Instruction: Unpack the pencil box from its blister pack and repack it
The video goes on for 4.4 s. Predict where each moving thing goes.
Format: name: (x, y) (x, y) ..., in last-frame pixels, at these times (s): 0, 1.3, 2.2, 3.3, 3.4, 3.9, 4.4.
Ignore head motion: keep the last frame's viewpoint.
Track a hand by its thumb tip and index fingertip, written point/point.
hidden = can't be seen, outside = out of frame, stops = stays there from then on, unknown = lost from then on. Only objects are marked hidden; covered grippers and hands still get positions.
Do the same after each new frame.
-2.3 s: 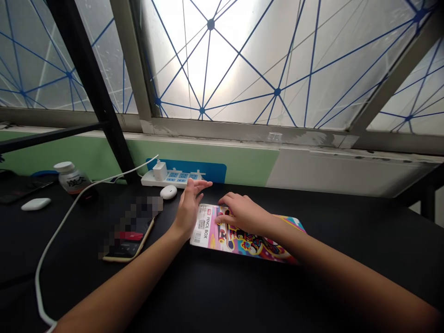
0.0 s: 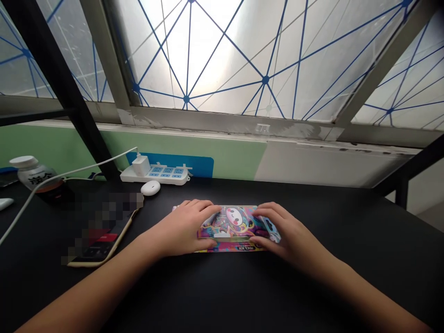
colorful printed backing card: (232, 246) (229, 213) (248, 225) (279, 225) (283, 225) (297, 225) (302, 220)
clear plastic blister tray: (229, 225) hidden hidden (219, 223) (216, 219) (212, 211) (207, 207)
green cartoon pencil box: (228, 223) (230, 231) hidden (217, 221) (212, 219) (208, 210) (203, 208)
left hand: (213, 240)/(223, 210) (219, 236)/(219, 224) (226, 248)/(218, 202) (222, 226)/(221, 207) (226, 230)/(227, 208) (210, 210)/(208, 201) (209, 210)/(204, 196)
right hand: (254, 235)/(253, 217) (253, 236)/(246, 219) (274, 252)/(259, 226) (254, 254)/(243, 217) (247, 268)/(234, 219) (260, 247)/(247, 213) (270, 221)/(249, 209)

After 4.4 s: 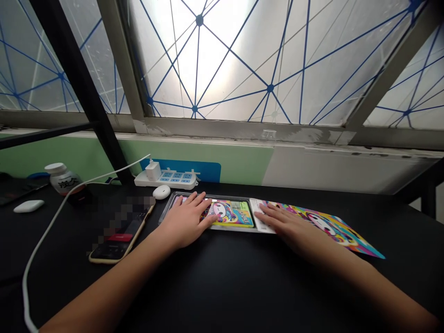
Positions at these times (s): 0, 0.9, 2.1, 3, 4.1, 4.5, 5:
colorful printed backing card: (312, 228) (250, 267) (250, 302) stops
clear plastic blister tray: (215, 212) (230, 219) stops
green cartoon pencil box: (212, 213) (227, 218) (225, 215) (237, 269) (253, 275) (247, 267) (236, 261)
left hand: (217, 215)/(212, 200) (220, 220)/(223, 207) (208, 217)/(208, 204) (197, 287)/(193, 236) (199, 287)/(197, 250) (196, 277)/(194, 243) (196, 279)/(190, 234)
right hand: (279, 227)/(257, 215) (209, 295)/(197, 272) (255, 220)/(253, 213) (281, 306)/(273, 265) (297, 281)/(293, 249) (286, 251)/(298, 261) (245, 248)/(243, 243)

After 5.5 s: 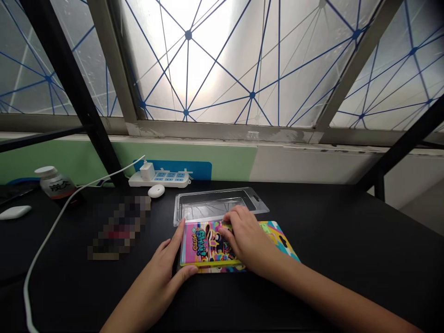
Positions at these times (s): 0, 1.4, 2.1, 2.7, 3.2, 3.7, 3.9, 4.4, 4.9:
colorful printed backing card: (239, 265) (239, 265) (239, 265) (238, 246) (256, 252) (282, 221) (287, 224) (306, 220) (312, 220)
green cartoon pencil box: (228, 243) (227, 245) (222, 205) (217, 201) (213, 205) (212, 211) (214, 211) stops
left hand: (190, 260)/(182, 221) (195, 265)/(182, 222) (205, 212)/(196, 198) (215, 198)/(208, 188) (210, 201)/(209, 191) (212, 206)/(213, 195) (212, 207)/(214, 195) unknown
right hand: (221, 226)/(224, 226) (278, 253)/(268, 229) (251, 210)/(245, 201) (231, 250)/(232, 225) (249, 225)/(257, 226) (264, 203)/(266, 209) (258, 207)/(262, 212) (273, 204)/(278, 210) (275, 200)/(281, 206)

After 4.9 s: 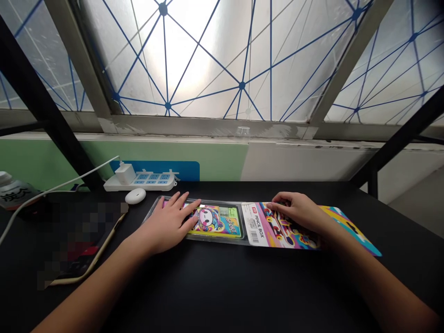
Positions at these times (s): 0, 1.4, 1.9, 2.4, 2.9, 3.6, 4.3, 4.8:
colorful printed backing card: (305, 228) (222, 235) (228, 231) (229, 231) (220, 219) (211, 256) (217, 202) (220, 214)
clear plastic blister tray: (205, 221) hidden hidden hidden hidden (206, 235) (216, 228) (217, 233)
green cartoon pencil box: (201, 220) hidden hidden hidden hidden (207, 231) (218, 224) (219, 223)
left hand: (197, 217)/(199, 200) (167, 183)/(186, 187) (177, 208)/(182, 186) (179, 202)/(181, 194) (200, 209)/(186, 205) (209, 252)/(207, 212) (226, 249)/(221, 202) (205, 231)/(199, 218)
right hand: (265, 204)/(272, 210) (194, 225)/(195, 209) (249, 209)/(249, 207) (242, 215)/(247, 215) (248, 210)/(257, 206) (234, 255)/(225, 237) (236, 239)/(238, 206) (239, 229)/(237, 218)

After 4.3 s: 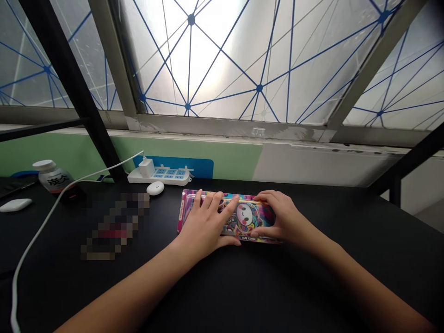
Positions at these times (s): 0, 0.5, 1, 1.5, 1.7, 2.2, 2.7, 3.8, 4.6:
colorful printed backing card: (232, 197) (236, 208) (229, 213) (234, 215) (241, 218) (268, 222) (285, 221) (237, 243) (237, 243)
clear plastic blister tray: (234, 219) (241, 221) hidden hidden hidden (167, 205) (212, 215) (229, 202) (226, 202)
green cartoon pencil box: (234, 217) (236, 216) hidden hidden hidden hidden (216, 213) (225, 205) (224, 205)
left hand: (242, 240)/(238, 197) (222, 222)/(217, 210) (229, 234)/(217, 218) (229, 241)/(222, 200) (228, 242)/(222, 200) (228, 214)/(223, 193) (222, 215)/(215, 195) (222, 207)/(225, 203) (222, 209)/(224, 201)
right hand: (251, 233)/(253, 202) (254, 223)/(253, 213) (242, 239)/(234, 216) (238, 265)/(225, 219) (257, 264)/(241, 222) (236, 254)/(226, 215) (254, 227)/(239, 212) (201, 267)/(188, 239) (198, 274)/(187, 239)

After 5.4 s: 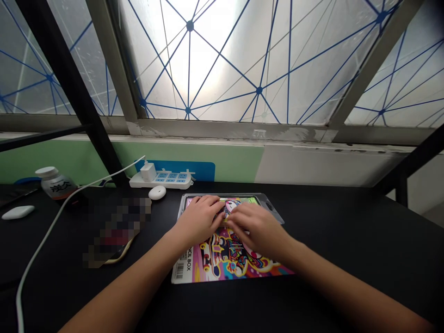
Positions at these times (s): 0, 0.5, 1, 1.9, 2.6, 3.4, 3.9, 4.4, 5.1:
clear plastic blister tray: (230, 206) (228, 217) stops
green cartoon pencil box: (226, 209) (229, 207) (226, 207) (232, 258) (243, 264) (238, 254) (236, 258) (235, 262) (237, 262)
left hand: (224, 212)/(227, 205) (223, 210)/(219, 202) (211, 208)/(208, 191) (197, 282)/(192, 237) (198, 283)/(190, 237) (195, 263)/(188, 240) (199, 281)/(188, 231) (191, 274)/(189, 236) (181, 270)/(182, 239)
right hand: (230, 223)/(229, 227) (241, 212)/(241, 201) (243, 214)/(246, 200) (272, 289)/(266, 248) (295, 255)/(275, 237) (276, 239)/(283, 247) (232, 245)/(235, 241) (240, 249)/(245, 242) (295, 286)/(281, 247)

